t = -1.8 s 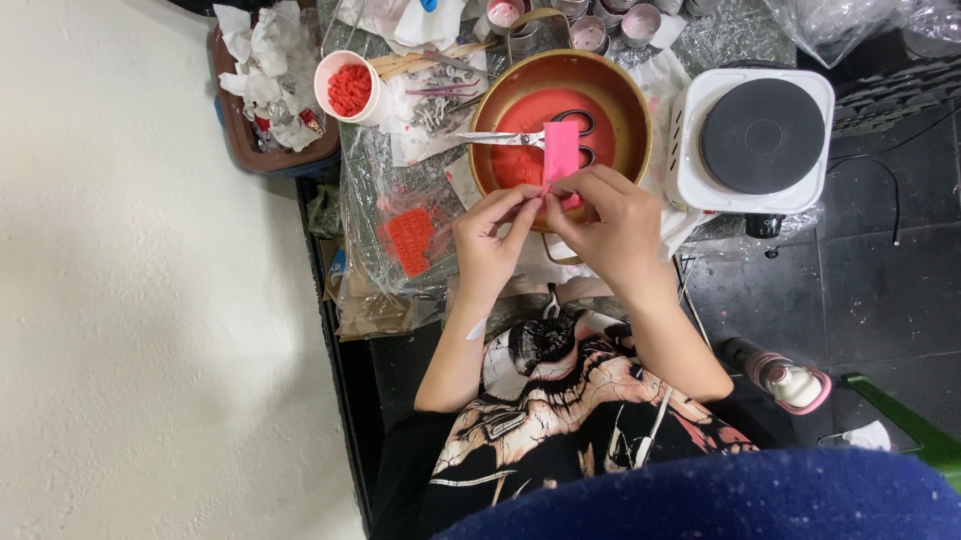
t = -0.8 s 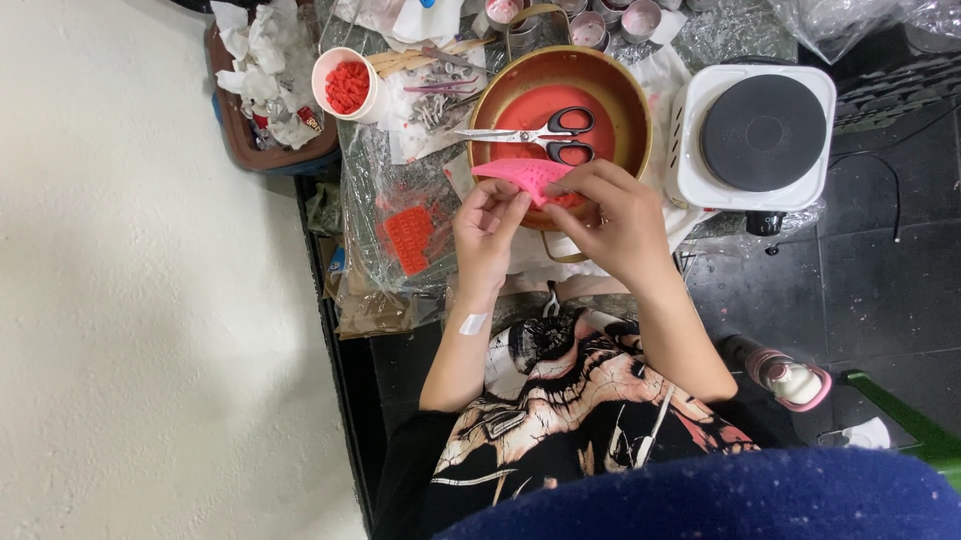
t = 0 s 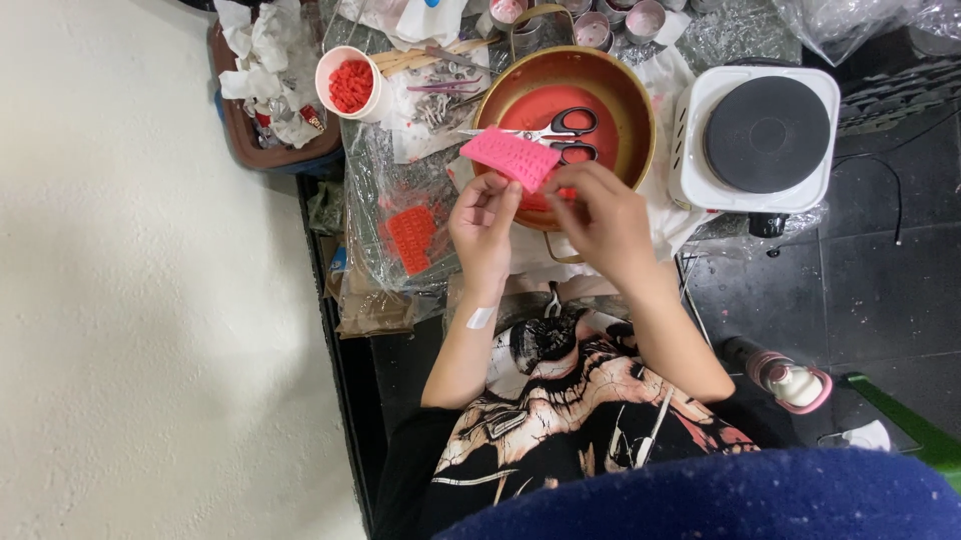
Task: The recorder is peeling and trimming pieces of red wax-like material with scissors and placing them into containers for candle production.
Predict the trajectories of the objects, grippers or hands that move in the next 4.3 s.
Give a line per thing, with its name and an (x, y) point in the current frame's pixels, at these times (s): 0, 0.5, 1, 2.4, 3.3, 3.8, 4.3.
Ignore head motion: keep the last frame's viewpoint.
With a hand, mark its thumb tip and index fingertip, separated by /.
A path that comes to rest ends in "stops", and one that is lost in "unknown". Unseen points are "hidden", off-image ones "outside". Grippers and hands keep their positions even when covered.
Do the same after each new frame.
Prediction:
pink silicone alphabet mold: (512, 158) (514, 176) (515, 178) (538, 167) (538, 176) (537, 194) (545, 177)
left hand: (512, 189)/(504, 182) (517, 193)/(506, 183) (513, 193)/(503, 182) (522, 204)/(503, 178) (530, 214)/(516, 195) (497, 189)/(484, 161) (524, 198)/(487, 144)
right hand: (552, 200)/(554, 185) (544, 201)/(549, 183) (566, 193)/(567, 181) (549, 197)/(552, 193) (546, 195)/(551, 183) (579, 171)/(577, 158) (585, 164)/(583, 143)

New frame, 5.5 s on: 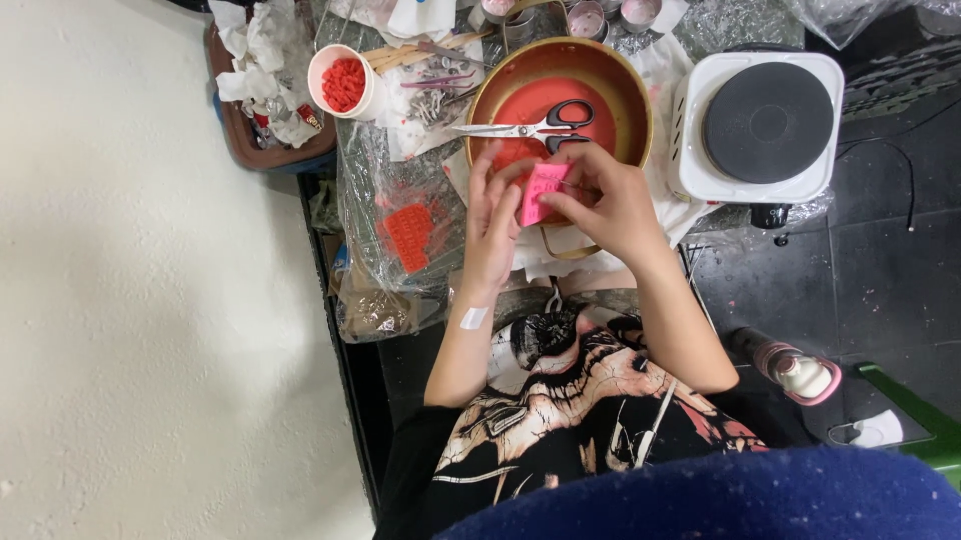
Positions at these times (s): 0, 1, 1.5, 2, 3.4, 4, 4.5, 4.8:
pink silicone alphabet mold: (541, 192) (538, 187) (539, 188) (541, 184) (537, 187) (545, 185) (562, 194) (570, 188)
left hand: (512, 189)/(493, 143) (536, 192)/(531, 162) (532, 190)/(530, 165) (526, 188)/(523, 163) (534, 193)/(523, 163) (512, 188)/(507, 168) (518, 178)/(512, 177) (528, 174)/(518, 179)
right hand: (546, 196)/(557, 161) (567, 178)/(566, 165) (568, 176)/(569, 164) (588, 165)/(579, 138) (553, 177)/(555, 167) (578, 167)/(588, 161) (589, 162)/(587, 157) (593, 160)/(585, 156)

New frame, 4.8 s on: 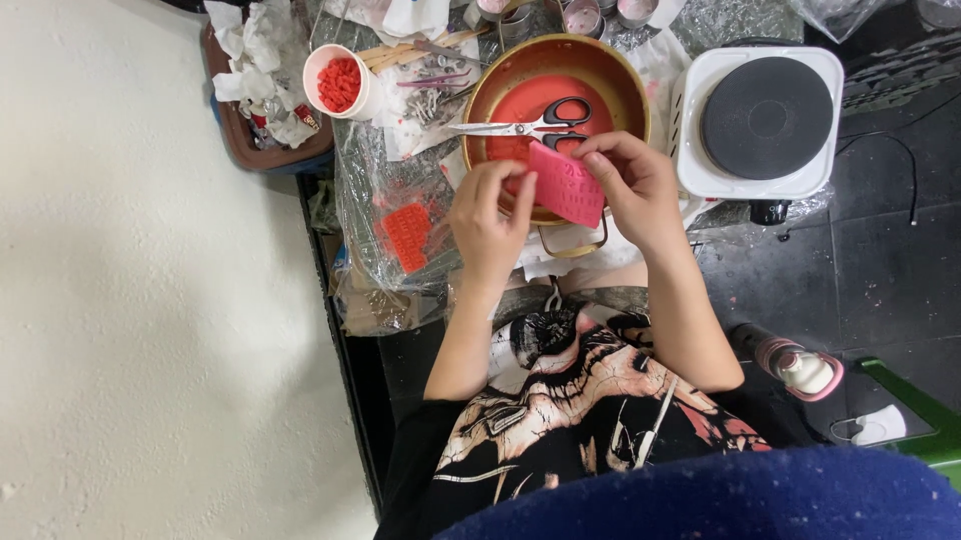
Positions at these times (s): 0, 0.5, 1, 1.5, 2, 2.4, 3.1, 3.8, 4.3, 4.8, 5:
pink silicone alphabet mold: (568, 185) (572, 199) (560, 192) (557, 190) (538, 187) (531, 181) (533, 190) (538, 193) (554, 174) (547, 167) (534, 162)
left hand: (525, 171)/(515, 177) (550, 178)/(545, 168) (504, 168)/(502, 170) (528, 185)/(526, 166) (507, 183)/(503, 157) (507, 181)/(508, 159) (521, 187)/(524, 171) (500, 183)/(523, 168) (511, 189)/(513, 166) (523, 193)/(520, 175) (526, 195)/(523, 179)
right hand: (590, 156)/(582, 152) (580, 165)/(572, 163) (583, 163)/(573, 161) (583, 154)/(578, 148) (583, 158)/(593, 148) (585, 166)/(587, 147) (557, 180)/(563, 172) (594, 152)/(581, 109) (601, 138)/(595, 146) (544, 196)/(552, 174) (546, 192)/(552, 175)

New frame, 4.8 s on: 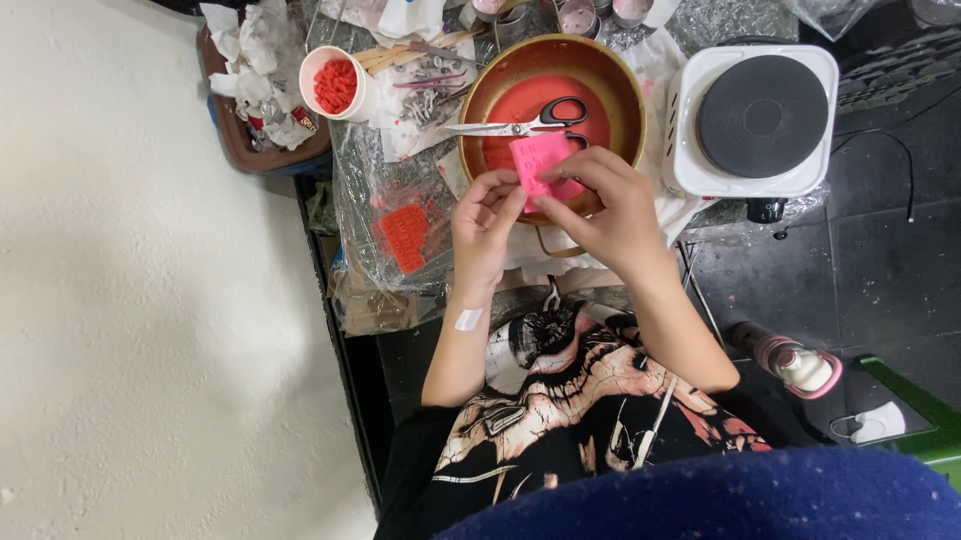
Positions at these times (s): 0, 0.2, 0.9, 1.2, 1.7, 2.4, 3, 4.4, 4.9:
pink silicone alphabet mold: (545, 168) (532, 163) (541, 163) (548, 158) (541, 175) (543, 188) (537, 196) (534, 191) (531, 189)
left hand: (521, 194)/(518, 176) (525, 196)/(521, 180) (517, 192)/(513, 176) (524, 196)/(524, 185) (513, 192)/(514, 169) (526, 200)/(534, 181) (513, 202)/(515, 180) (505, 199)/(509, 177) (499, 192)/(500, 169)
right hand: (542, 197)/(550, 174) (544, 192)/(550, 176) (554, 180)/(556, 161) (552, 182)/(560, 169) (558, 173)/(558, 159) (567, 174)/(568, 171) (544, 175)/(545, 151) (576, 157)/(578, 148) (567, 158)/(578, 154)

